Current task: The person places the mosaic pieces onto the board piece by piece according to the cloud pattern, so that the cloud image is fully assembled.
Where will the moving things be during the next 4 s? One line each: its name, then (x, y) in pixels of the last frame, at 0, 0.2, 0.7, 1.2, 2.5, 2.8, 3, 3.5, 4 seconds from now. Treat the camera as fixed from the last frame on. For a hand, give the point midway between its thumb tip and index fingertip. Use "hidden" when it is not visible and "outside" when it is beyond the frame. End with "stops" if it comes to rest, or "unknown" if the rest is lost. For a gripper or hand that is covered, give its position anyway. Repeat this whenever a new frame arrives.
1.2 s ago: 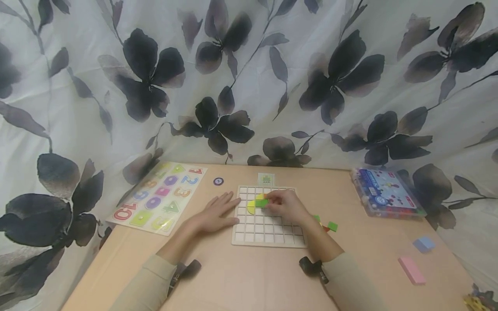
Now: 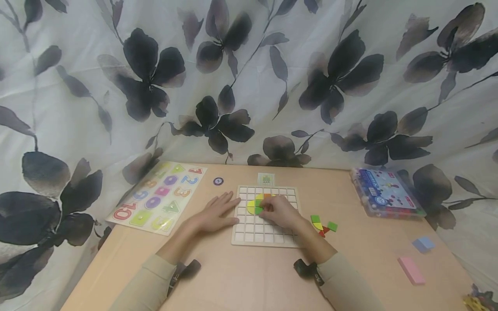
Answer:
right hand: (257, 213) (257, 214) (259, 206) (278, 196) (311, 214) stops

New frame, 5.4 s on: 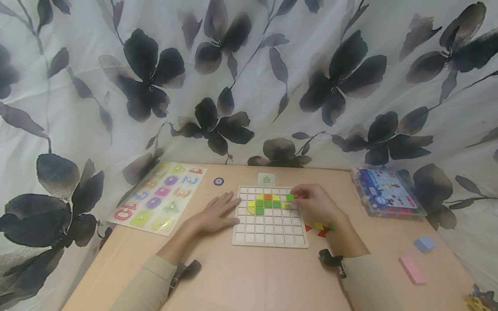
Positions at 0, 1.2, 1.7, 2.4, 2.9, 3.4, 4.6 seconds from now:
green square tile: (290, 198) (269, 209) stops
right hand: (290, 199) (268, 211) (267, 213) (273, 204) (303, 196) (324, 204) (331, 227)

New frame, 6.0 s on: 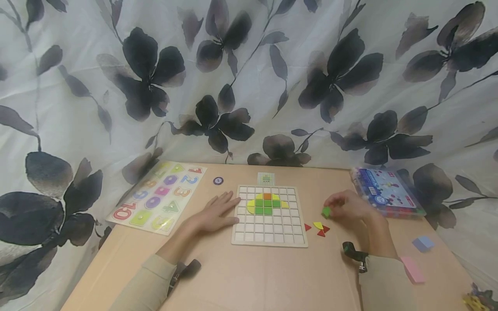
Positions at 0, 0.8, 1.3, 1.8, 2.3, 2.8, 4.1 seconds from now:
green square tile: (327, 212) (312, 202) (296, 200) (284, 203) (278, 207) stops
right hand: (327, 211) (312, 204) (296, 202) (284, 205) (278, 210) (276, 212) (283, 204)

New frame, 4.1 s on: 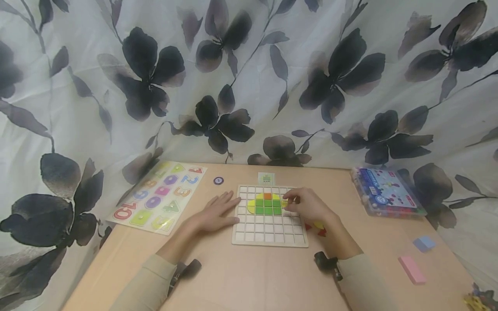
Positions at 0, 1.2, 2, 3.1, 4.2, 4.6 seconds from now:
yellow quarter-circle tile: (319, 225) (319, 225) (318, 224) (314, 217) (307, 207) (298, 201)
right hand: (283, 204) (311, 212) (317, 226) (312, 220) (309, 207) (299, 199)

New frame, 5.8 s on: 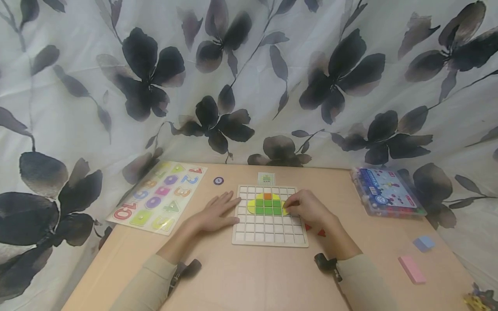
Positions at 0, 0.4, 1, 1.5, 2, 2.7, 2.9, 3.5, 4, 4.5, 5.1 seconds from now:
red triangle tile: (308, 227) (308, 227) (308, 227) (308, 227) (308, 227) (307, 221) (308, 219) (308, 217) (306, 213) (291, 205) (271, 210)
right hand: (284, 211) (283, 213) (283, 212) (293, 204) (305, 219) (306, 222) (306, 223) (306, 220) (304, 215) (290, 205) (269, 213)

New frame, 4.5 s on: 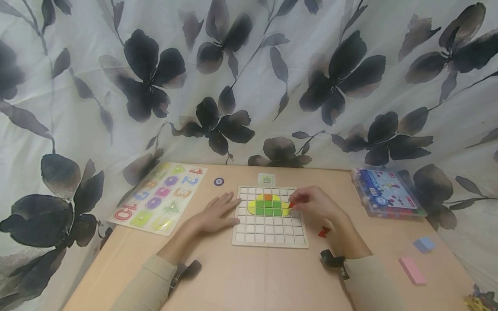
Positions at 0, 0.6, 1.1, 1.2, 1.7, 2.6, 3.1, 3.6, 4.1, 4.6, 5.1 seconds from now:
red triangle tile: (291, 206) (271, 211) (260, 219) stops
right hand: (291, 205) (269, 214) (258, 221) (258, 222) (257, 223) (270, 207) (291, 196) (312, 203) (324, 222) (326, 231) (326, 231)

